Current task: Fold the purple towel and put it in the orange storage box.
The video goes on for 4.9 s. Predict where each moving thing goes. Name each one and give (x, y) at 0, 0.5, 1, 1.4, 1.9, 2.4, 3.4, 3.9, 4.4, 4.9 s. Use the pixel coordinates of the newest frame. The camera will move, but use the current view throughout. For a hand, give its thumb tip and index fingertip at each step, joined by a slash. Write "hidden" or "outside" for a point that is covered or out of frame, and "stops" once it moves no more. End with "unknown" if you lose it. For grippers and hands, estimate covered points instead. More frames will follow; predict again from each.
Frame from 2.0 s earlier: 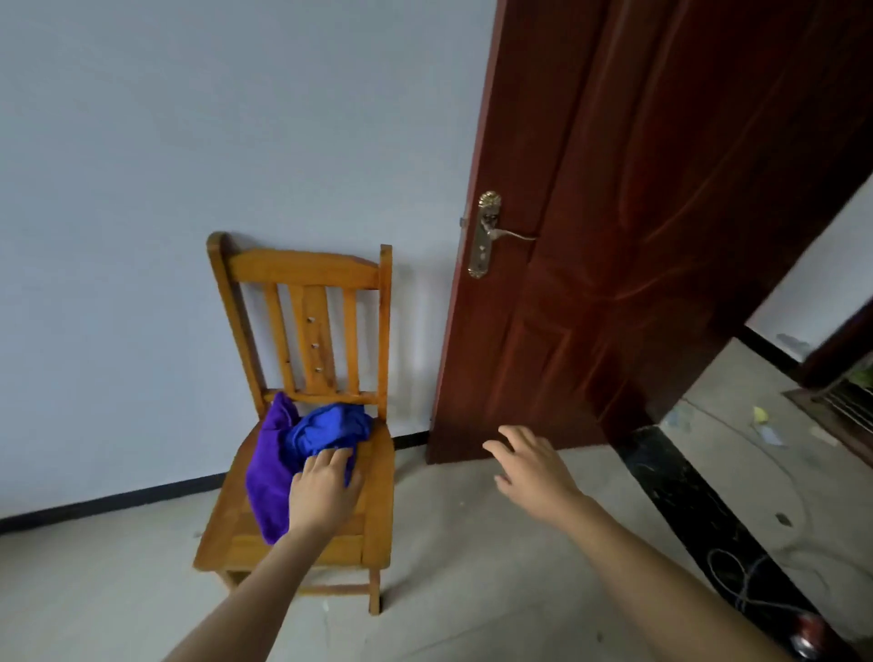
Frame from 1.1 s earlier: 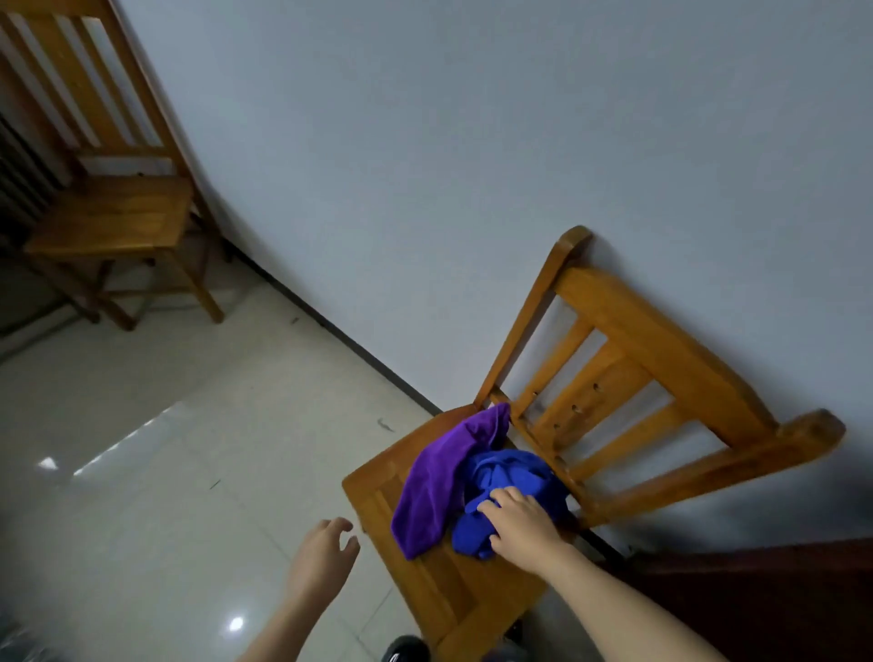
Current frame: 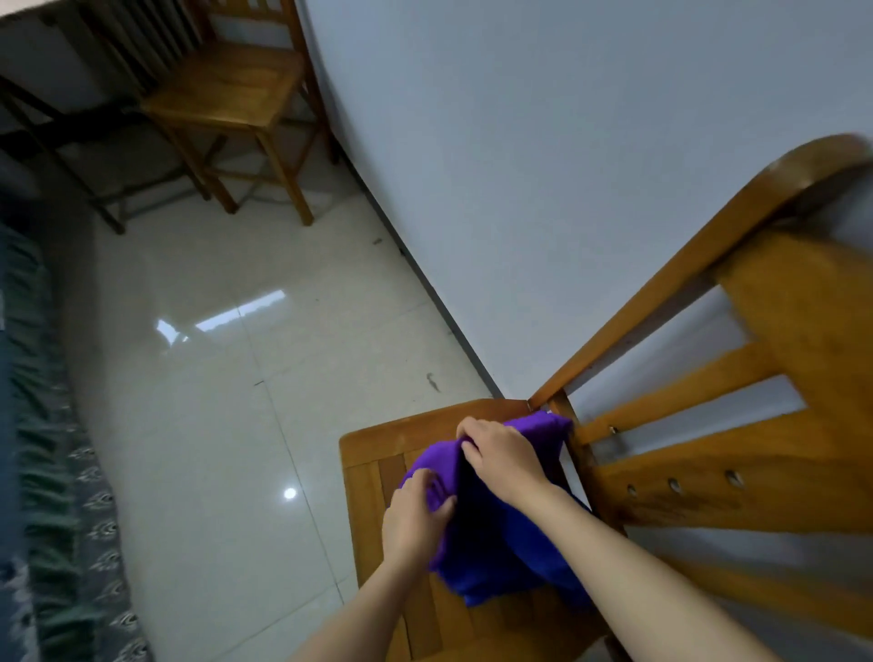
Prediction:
purple towel: (464, 471) (481, 406) (238, 410) hidden (163, 480) outside outside outside (187, 549) (229, 346)
left hand: (453, 491)/(440, 471) (437, 412)/(406, 348) unknown
right hand: (465, 430)/(459, 430) (432, 274)/(417, 275) unknown

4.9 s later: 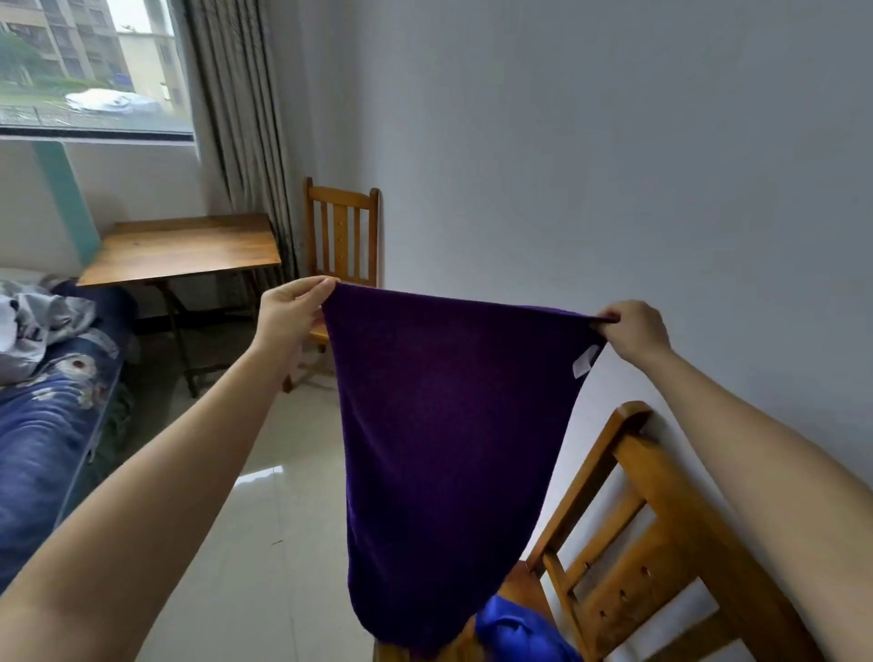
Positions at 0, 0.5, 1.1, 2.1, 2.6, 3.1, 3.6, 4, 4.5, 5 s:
purple towel: (447, 444) (472, 395) (531, 627) outside outside outside outside outside (429, 559) (410, 512)
left hand: (331, 284)/(341, 282) (326, 280)/(338, 279) (313, 498)/(328, 499) outside outside outside outside outside (300, 598)/(302, 592) (323, 519)/(316, 507)
right hand: (599, 325)/(595, 332) (643, 309)/(639, 308) (698, 449)/(694, 449) (579, 627)/(575, 637) (523, 583)/(526, 586) (508, 594)/(509, 596) (511, 593)/(509, 582) (528, 588)/(518, 584) (507, 509)/(506, 505) (508, 455)/(517, 448)

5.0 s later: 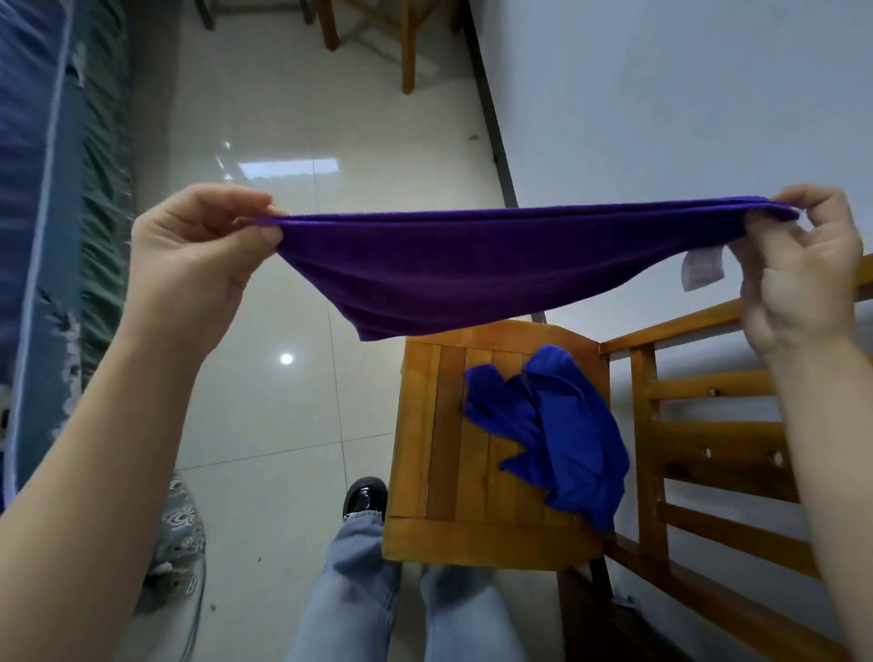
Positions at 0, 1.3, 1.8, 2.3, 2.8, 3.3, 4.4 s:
purple towel: (484, 263) (498, 416) (497, 411) (492, 407) (485, 412) (494, 406) (471, 401)
left hand: (295, 231)/(276, 201) (357, 446)/(359, 439) (373, 387)/(378, 380) (374, 366)/(378, 358) (376, 368)/(377, 361) (404, 375)/(393, 358) (403, 430)/(397, 411)
right hand: (736, 197)/(776, 185) (627, 407)/(625, 402) (600, 355)/(601, 350) (590, 343)/(591, 342) (574, 350)/(577, 349) (587, 349)/(606, 343) (514, 414)/(523, 401)

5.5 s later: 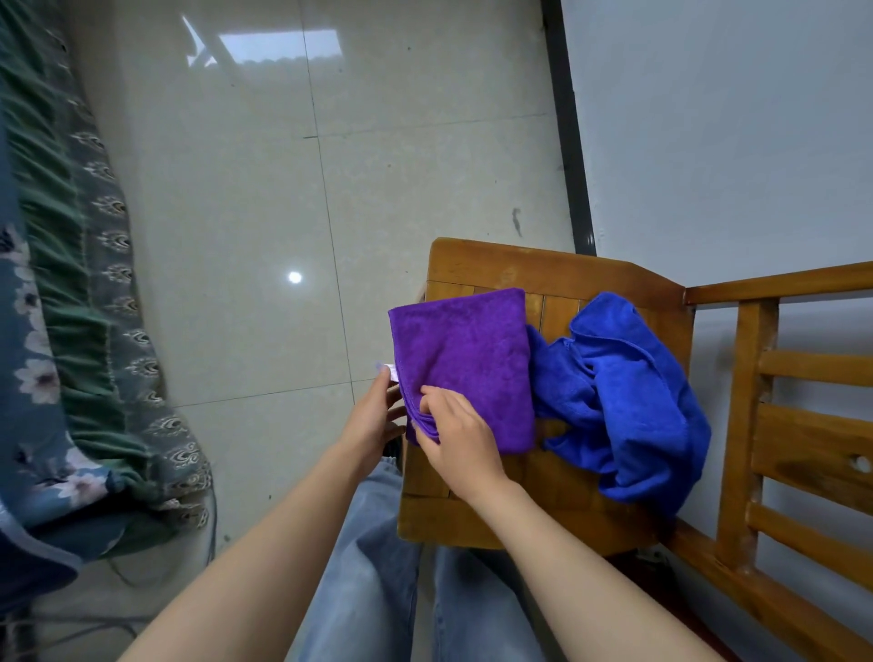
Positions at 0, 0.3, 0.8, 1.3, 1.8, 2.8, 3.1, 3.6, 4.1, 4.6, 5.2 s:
purple towel: (464, 369) (463, 370) (463, 368) (463, 368) (437, 369) hidden hidden hidden hidden hidden hidden
left hand: (388, 364)/(421, 384) (408, 378)/(405, 381) (450, 469)/(432, 396) (428, 458)/(446, 398) (390, 448)/(417, 405) unknown
right hand: (410, 432)/(417, 407) (446, 411)/(452, 385) (484, 415)/(488, 376) (516, 458)/(492, 416) (497, 412)/(484, 396) unknown

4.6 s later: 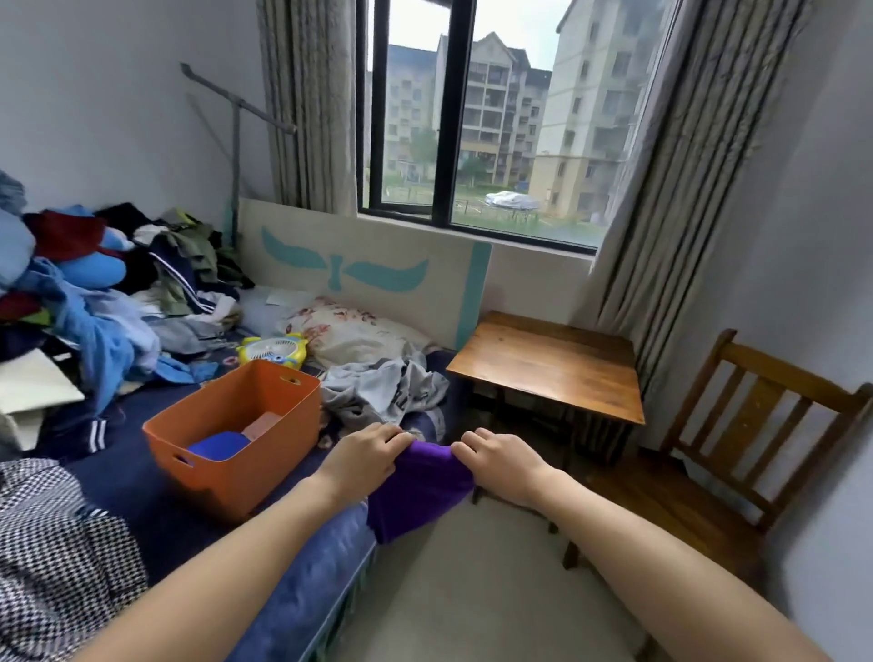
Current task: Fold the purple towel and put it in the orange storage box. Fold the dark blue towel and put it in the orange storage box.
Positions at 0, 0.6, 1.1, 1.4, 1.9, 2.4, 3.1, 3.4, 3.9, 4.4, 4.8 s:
purple towel: (420, 486) (464, 410) (373, 385) (313, 359) (276, 372) (251, 371) (276, 426) (279, 409) stops
left hand: (377, 483)/(411, 442) (445, 397)/(453, 392) (351, 388)/(359, 369) (296, 353)/(301, 345) (254, 369)/(258, 359) (227, 376)/(233, 375) (281, 442)/(281, 439) (276, 426)/(268, 422) (239, 341)/(233, 333) (243, 294)/(238, 277) (252, 271)/(241, 258)
right hand: (473, 462)/(463, 450) (509, 416)/(494, 400) (399, 370)/(383, 362) (338, 350)/(321, 344) (294, 351)/(282, 355) (267, 358)/(252, 362) (308, 425)/(300, 430) (297, 405)/(291, 410) (282, 319)/(273, 318) (310, 275)/(298, 259) (302, 256)/(289, 242)

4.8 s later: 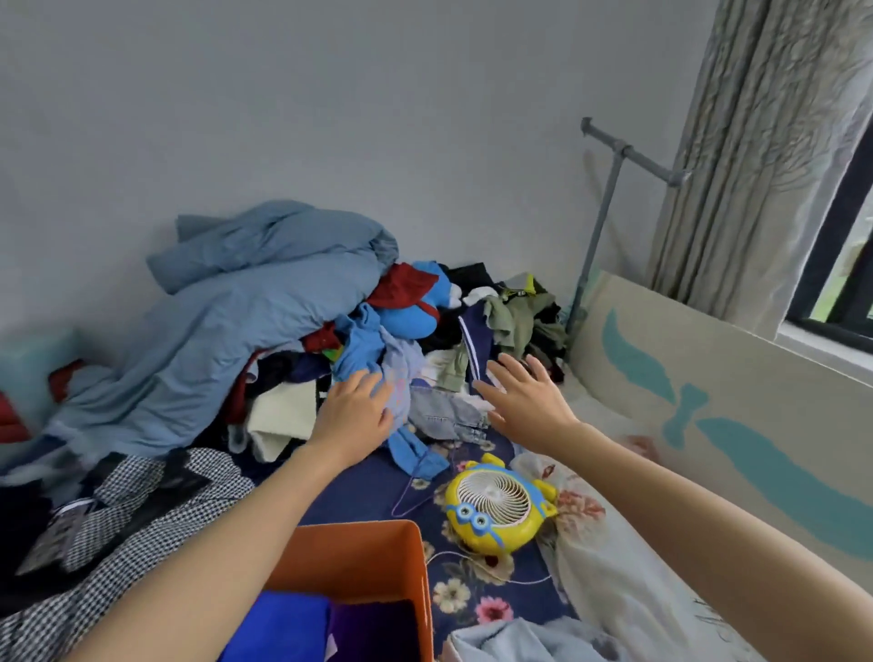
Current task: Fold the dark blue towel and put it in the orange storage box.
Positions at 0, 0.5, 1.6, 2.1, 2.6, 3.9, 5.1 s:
left hand: (380, 415)/(382, 385) outside unknown
right hand: (494, 418)/(483, 380) (253, 652)/(191, 634) unknown

